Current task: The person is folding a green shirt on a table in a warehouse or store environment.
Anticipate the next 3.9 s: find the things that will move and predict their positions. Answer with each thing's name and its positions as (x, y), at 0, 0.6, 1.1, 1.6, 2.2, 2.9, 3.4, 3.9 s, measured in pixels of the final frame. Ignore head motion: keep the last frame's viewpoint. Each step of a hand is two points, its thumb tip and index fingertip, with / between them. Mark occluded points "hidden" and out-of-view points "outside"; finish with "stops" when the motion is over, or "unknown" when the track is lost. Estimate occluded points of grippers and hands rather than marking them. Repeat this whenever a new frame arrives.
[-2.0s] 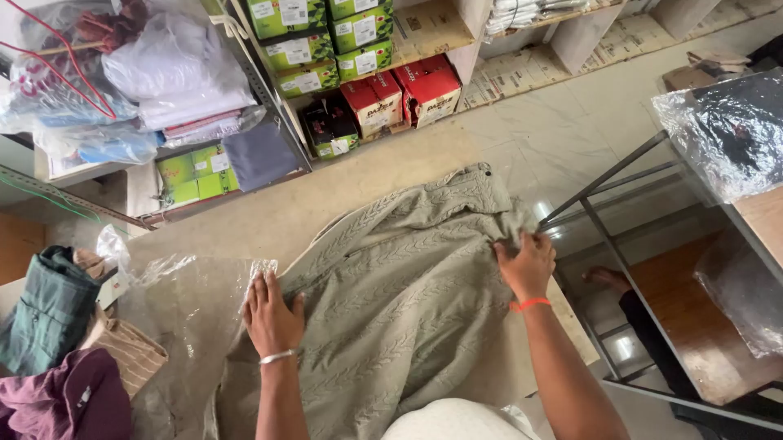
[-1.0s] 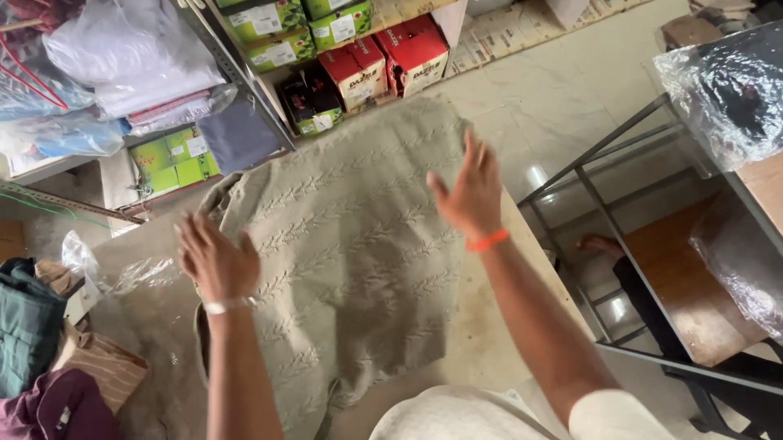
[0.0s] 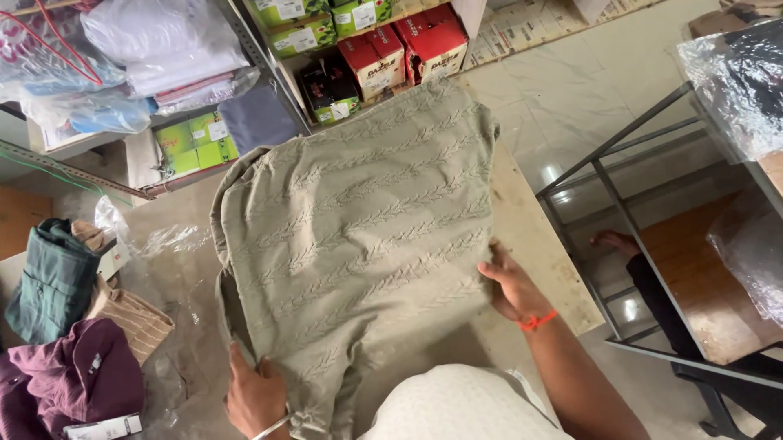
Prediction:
green cable-pattern shirt: (361, 238) (375, 239) (379, 246) (394, 266) (400, 266) (379, 223) (367, 223) (372, 237)
left hand: (271, 360)/(231, 342) (260, 373)/(231, 349) (271, 377)/(231, 359) (241, 409)/(220, 376) (294, 250)/(259, 233) (281, 192)/(246, 179) (286, 330)/(273, 319) (299, 402)/(263, 410)
right hand: (483, 261)/(470, 235) (581, 285)/(599, 274) (538, 298)/(561, 256) (568, 318)/(574, 275) (496, 230)/(514, 198) (476, 159)/(499, 131) (537, 255)/(577, 219) (555, 258)/(565, 255)

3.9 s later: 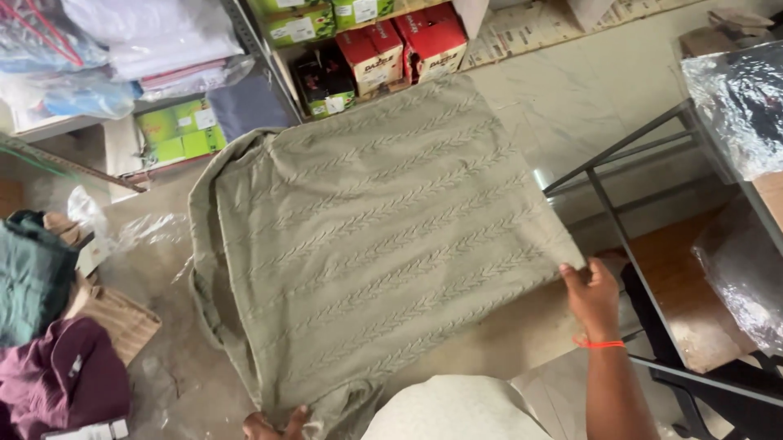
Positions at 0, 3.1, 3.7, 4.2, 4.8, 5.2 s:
green cable-pattern shirt: (373, 238) (394, 252) (402, 261) (395, 262) (377, 229) (373, 224)
right hand: (562, 267)/(571, 263) (582, 284)/(575, 265) (602, 325)/(618, 296) (549, 261)/(562, 240) (450, 226)/(462, 196) (460, 243)/(479, 207)

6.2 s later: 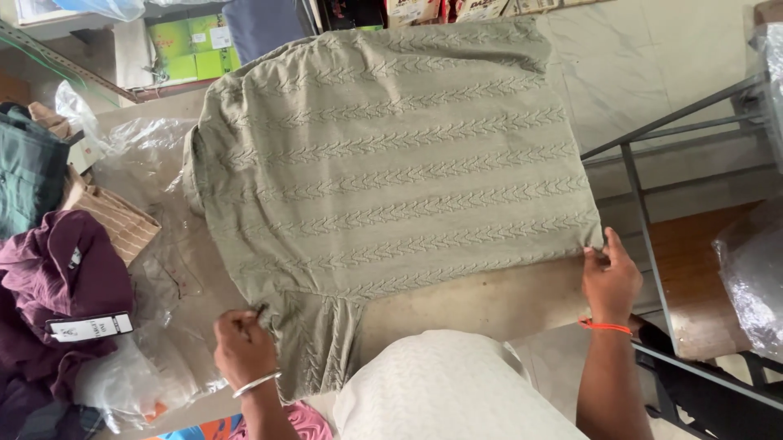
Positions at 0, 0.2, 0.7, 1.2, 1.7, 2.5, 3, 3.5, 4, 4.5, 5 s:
green cable-pattern shirt: (391, 171) (394, 174) (388, 180) (387, 187) (382, 194) (383, 190) (380, 165) (384, 163) (391, 166) (387, 159) (388, 171)
left hand: (253, 313)/(246, 313) (262, 304)/(233, 308) (229, 328)/(212, 319) (231, 350)/(236, 336) (216, 348)/(196, 335) (202, 319)/(189, 296) (202, 227)/(194, 213) (230, 202)/(223, 187) (403, 271)/(397, 246) (360, 251)/(367, 240) (382, 238)/(379, 214)
right hand: (583, 251)/(611, 230) (591, 247)/(616, 228) (594, 265)/(614, 239) (591, 287)/(587, 272) (592, 294)/(589, 283) (599, 275)/(593, 267) (585, 211)/(587, 210) (583, 203)/(589, 202) (524, 248)/(539, 228) (536, 248)/(529, 236) (527, 231)/(541, 207)

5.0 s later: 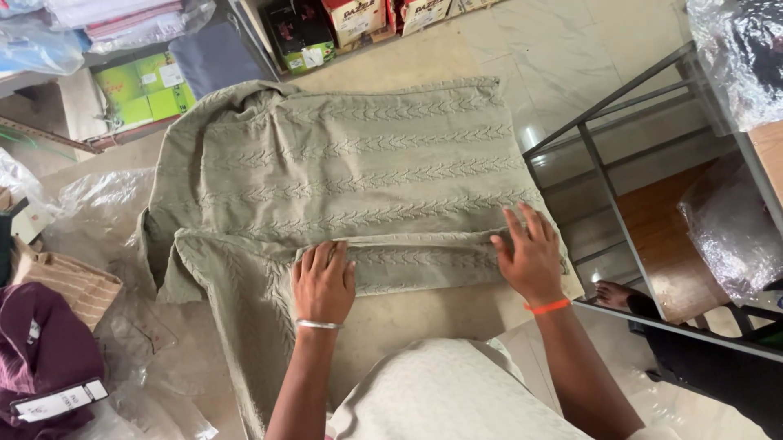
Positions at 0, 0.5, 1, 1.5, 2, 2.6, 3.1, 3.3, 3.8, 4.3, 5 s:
green cable-pattern shirt: (349, 196) (350, 201) (343, 201) (354, 207) (353, 209) (352, 220) (353, 215) (351, 218) (356, 210) (343, 200) (330, 203)
left hand: (352, 263)/(345, 240) (334, 264)/(348, 241) (338, 256)/(342, 236) (270, 352)/(217, 346) (261, 370)/(255, 379) (212, 304)/(213, 266) (215, 339)/(212, 301) (285, 345)/(272, 332) (318, 282)/(295, 255) (291, 226)/(283, 222) (295, 261)/(283, 242)
right hand: (494, 237)/(504, 211) (499, 246)/(505, 234) (499, 216)/(507, 193) (473, 223)/(489, 192) (474, 223)/(489, 192) (402, 325)/(386, 280) (419, 328)/(404, 318) (487, 351)/(453, 334) (486, 354)/(467, 338) (505, 345)/(489, 319) (520, 330)/(526, 305)

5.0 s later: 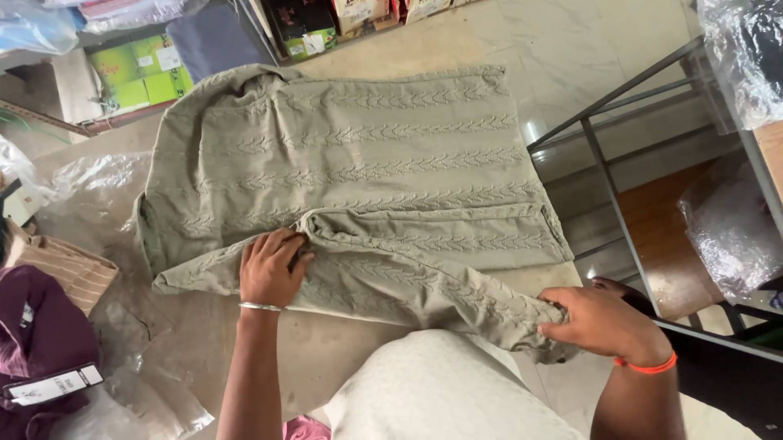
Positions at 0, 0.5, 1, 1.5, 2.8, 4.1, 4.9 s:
green cable-pattern shirt: (349, 196) (349, 191) (350, 180) (355, 178) (365, 222) (403, 150) (412, 154)
left hand: (312, 254)/(300, 234) (279, 227)/(279, 220) (284, 199)/(283, 190) (358, 231)/(321, 199) (338, 279)/(289, 265) (355, 179)/(327, 139) (441, 271)/(447, 257)
right hand: (541, 326)/(544, 302) (557, 307)/(544, 269) (553, 229)/(548, 193) (476, 234)/(484, 197) (457, 258)/(457, 220) (552, 248)/(599, 218) (549, 273)/(585, 241)

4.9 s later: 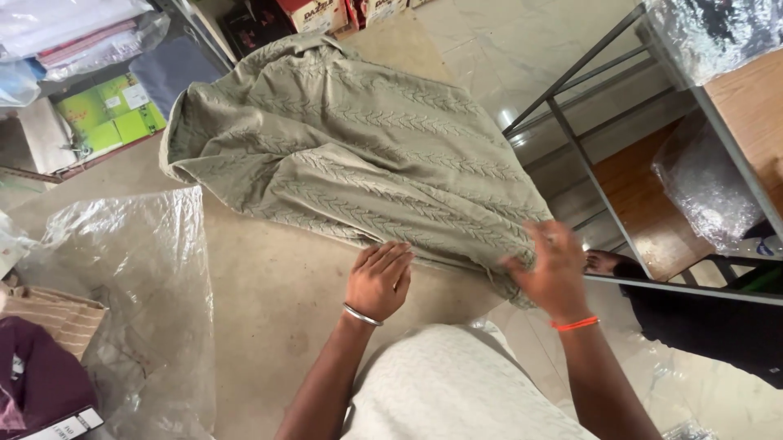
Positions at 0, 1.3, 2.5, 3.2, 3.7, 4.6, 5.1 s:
green cable-pattern shirt: (361, 159) (366, 188) (365, 174) (389, 149) (383, 147) (387, 156) (378, 162)
left hand: (406, 268)/(409, 254) (403, 290)/(402, 291) (264, 168)/(245, 171) (278, 150)/(230, 135) (378, 284)/(370, 262) (412, 270)/(416, 266) (382, 295)/(390, 289)
right hand: (510, 253)/(537, 218) (474, 322)/(467, 313) (461, 144)/(475, 131) (409, 307)/(417, 268) (431, 290)/(414, 256) (505, 177)/(520, 176) (520, 239)/(533, 243)

